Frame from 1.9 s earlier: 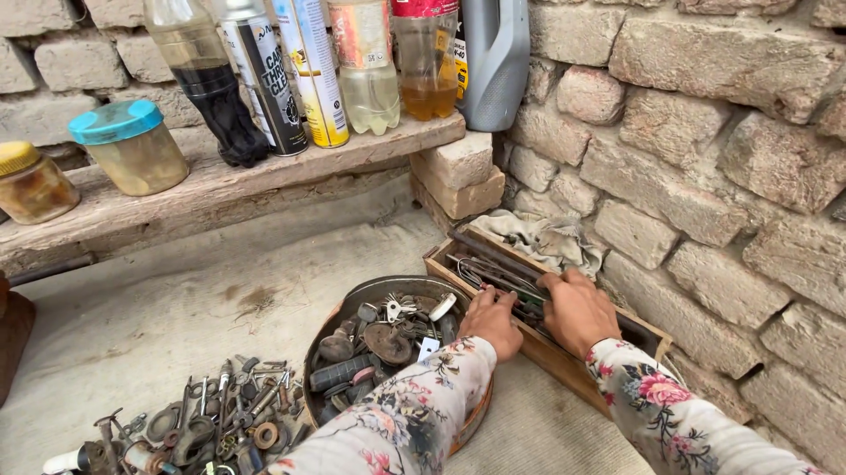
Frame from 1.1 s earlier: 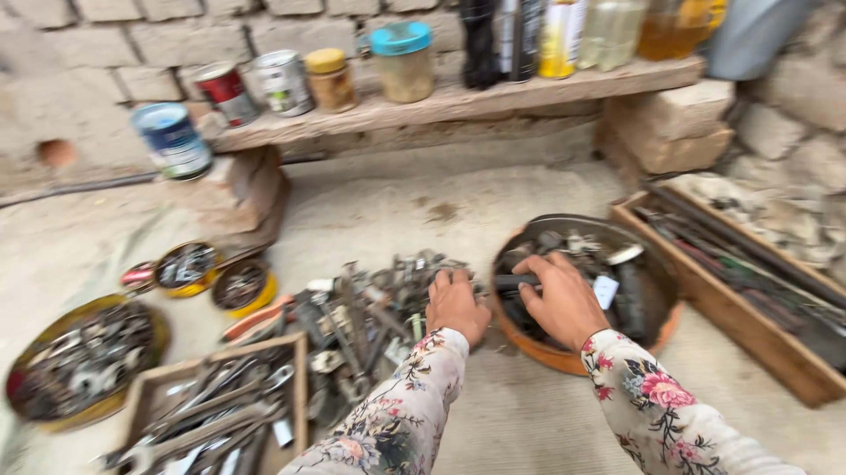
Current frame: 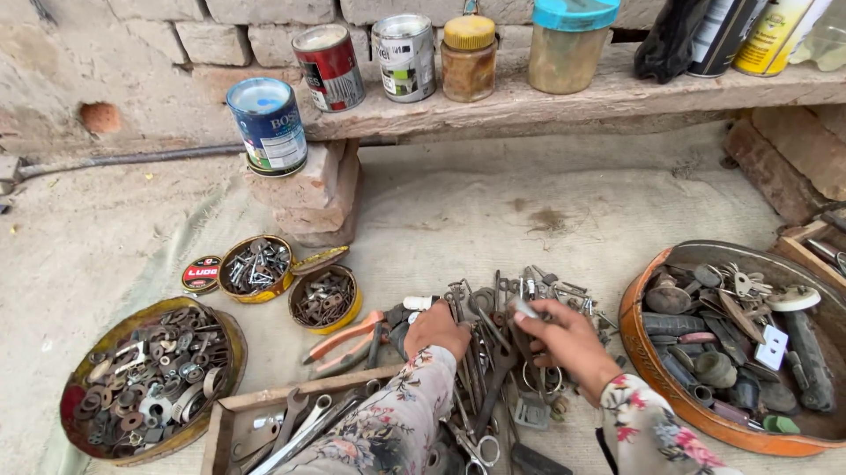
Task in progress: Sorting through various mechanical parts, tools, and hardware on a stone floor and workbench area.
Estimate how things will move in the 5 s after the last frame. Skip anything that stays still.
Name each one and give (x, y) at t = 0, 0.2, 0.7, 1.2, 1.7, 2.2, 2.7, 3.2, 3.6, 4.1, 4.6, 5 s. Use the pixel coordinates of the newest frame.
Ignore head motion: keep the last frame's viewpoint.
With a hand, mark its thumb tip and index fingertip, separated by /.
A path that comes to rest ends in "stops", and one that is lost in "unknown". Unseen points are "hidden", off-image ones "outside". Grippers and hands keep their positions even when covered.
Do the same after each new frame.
file with a short pale handle: (525, 310) (552, 293) (580, 307) (552, 295) (526, 321) (568, 326) (825, 306) outside outside outside outside hidden
flat metal bar: hidden hidden hidden (508, 355) (526, 390) (559, 390) outside outside outside outside hidden hidden
left hand: (466, 327)/(446, 322) (461, 323)/(446, 319) (442, 295)/(442, 302) (474, 284)/(485, 289) (487, 313)/(483, 307) (512, 321)/(518, 323) (770, 341)/(767, 342) outside outside (837, 331)/(811, 280) (588, 319)/(571, 286) (483, 314)/(466, 299)
right hand: (518, 321)/(513, 318) (551, 296)/(546, 298) (600, 294)/(582, 294) (542, 304)/(541, 307) (506, 349)/(512, 334) (554, 346)/(557, 347) (834, 329)/(830, 329) outside outside outside (618, 322)/(606, 312) (511, 317)/(503, 309)

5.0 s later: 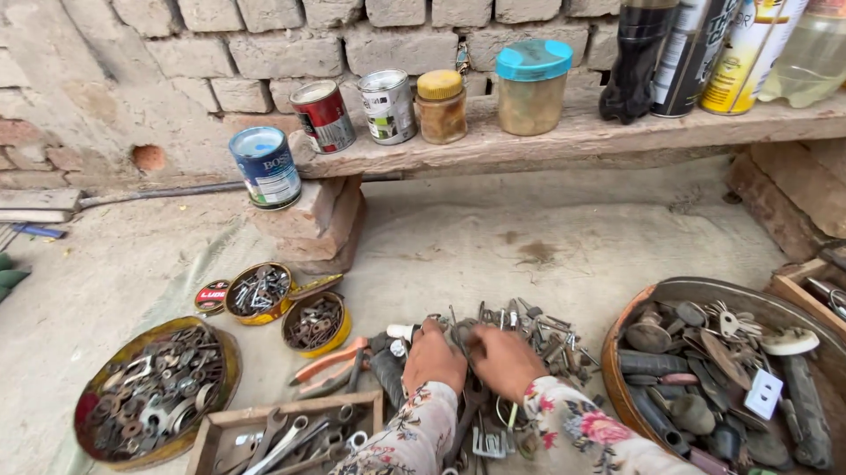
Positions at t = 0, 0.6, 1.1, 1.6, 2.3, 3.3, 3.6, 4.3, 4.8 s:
long rusty flat-headed bolt: hidden (437, 326) (418, 280) (421, 280) (420, 283) (380, 276) (380, 284) (381, 298) (393, 290)
thin hex key: hidden hidden hidden hidden hidden (441, 303) (436, 316) (437, 296) (411, 304)
left hand: (452, 345)/(438, 329) (441, 345)/(430, 342) (422, 295)/(415, 293) (426, 296)/(421, 298) (426, 299)/(421, 300) (392, 282)/(395, 283) (392, 288)/(395, 291) (391, 305)/(392, 307) (403, 291)/(405, 292)
right hand: (475, 348)/(471, 340) (460, 364)/(463, 346) (459, 363)/(470, 344) (468, 363)/(475, 348) (462, 361)/(471, 358) (447, 338)/(453, 325) (461, 281)/(453, 290) (445, 324)/(459, 326) (424, 297)/(428, 298)

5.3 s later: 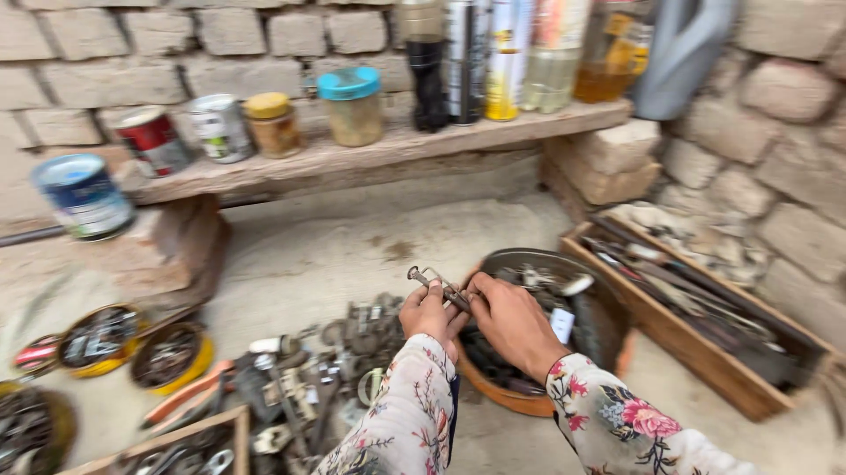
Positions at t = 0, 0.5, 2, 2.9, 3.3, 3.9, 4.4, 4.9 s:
long rusty flat-headed bolt: (431, 282) (595, 249) hidden hidden hidden hidden hidden hidden
thin hex key: (439, 277) (625, 251) hidden hidden hidden hidden hidden hidden
dark-handled tool: hidden hidden hidden hidden hidden (419, 371) (510, 306) (642, 255)
left hand: (432, 281)/(437, 283) (605, 260)/(614, 255) (664, 282)/(652, 247) (540, 294)/(516, 254) (391, 378)/(364, 353) (352, 410)/(328, 390) (472, 309)/(451, 295) (625, 263)/(611, 239)
right hand: (473, 298)/(476, 296) (653, 268)/(654, 262) (687, 292)/(682, 258) (556, 302)/(545, 279) (425, 372)/(419, 361) (415, 382)/(435, 363) (523, 294)/(514, 300) (664, 234)/(672, 230)

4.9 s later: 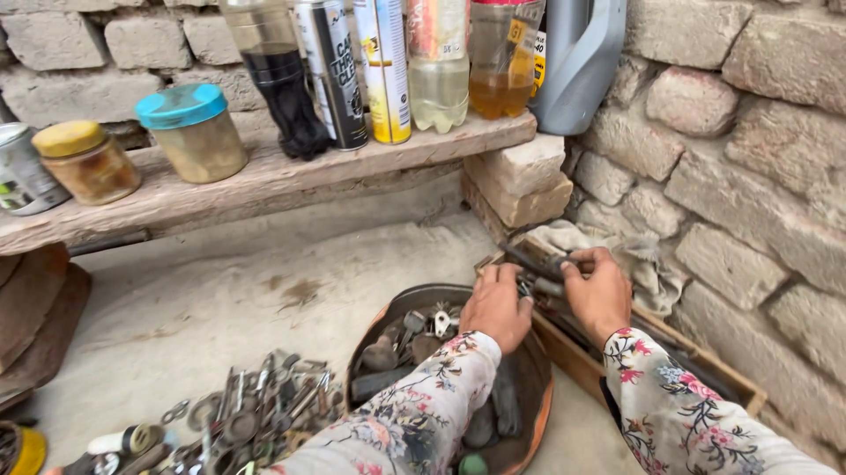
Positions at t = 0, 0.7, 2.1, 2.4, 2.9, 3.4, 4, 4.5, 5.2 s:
dark-handled tool: (550, 285) (532, 280) hidden hidden hidden hidden hidden hidden hidden
large dark open-end wrench: hidden hidden hidden (206, 466) outside outside outside outside outside
left hand: (526, 300)/(512, 273) (535, 296)/(520, 259) outside outside outside outside outside outside outside
right hand: (569, 261)/(579, 256) (542, 263)/(550, 255) outside outside outside outside outside outside outside

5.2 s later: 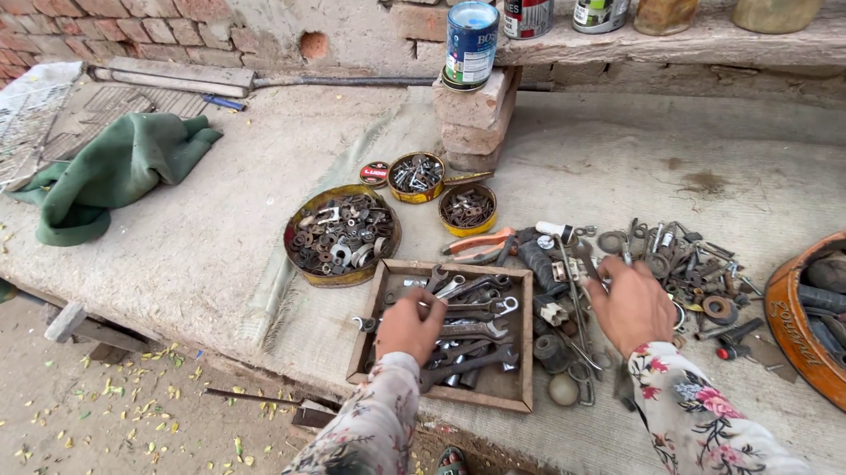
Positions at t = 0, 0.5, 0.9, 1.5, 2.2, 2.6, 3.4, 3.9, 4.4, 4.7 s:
large dark open-end wrench: (469, 365) (456, 370) (447, 372) (450, 369) (438, 369) (429, 372) (447, 376) (450, 362) (481, 358) hidden
left hand: (445, 305)/(436, 311) (439, 363)/(438, 375) (435, 395)/(419, 383) (427, 382)/(411, 372) (423, 368)/(411, 372) (424, 373)/(408, 376) (435, 374)/(412, 371) (436, 372)/(408, 373) (455, 329)/(439, 343) (512, 328)/(495, 337)
right hand: (587, 288)/(605, 285) (494, 361)/(471, 350) (487, 375)/(469, 359) (480, 389)/(477, 372) (471, 386)/(456, 367) (462, 388)/(445, 371) (479, 385)/(484, 373) (483, 369)/(483, 356) (524, 337)/(520, 324) (611, 328)/(616, 317)

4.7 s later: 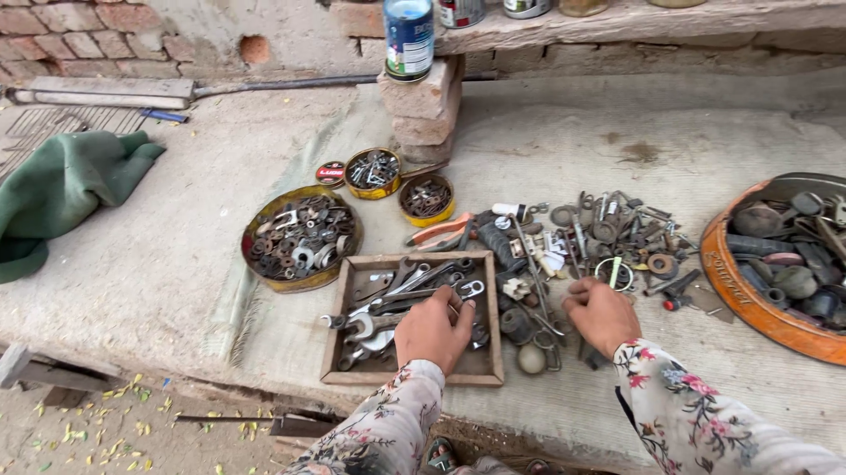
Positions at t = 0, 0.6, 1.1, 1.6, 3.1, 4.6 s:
long metal rod with a bent tip: (531, 268) (564, 233) (746, 182) outside hidden hidden
left hand: (472, 305)/(457, 316) (517, 299)/(504, 303) (633, 278)/(621, 280) outside outside/(841, 194) (565, 206)/(549, 205)
right hand: (568, 297)/(573, 286) (555, 266)/(559, 267) (709, 225)/(698, 216) outside outside (644, 173)/(639, 186)

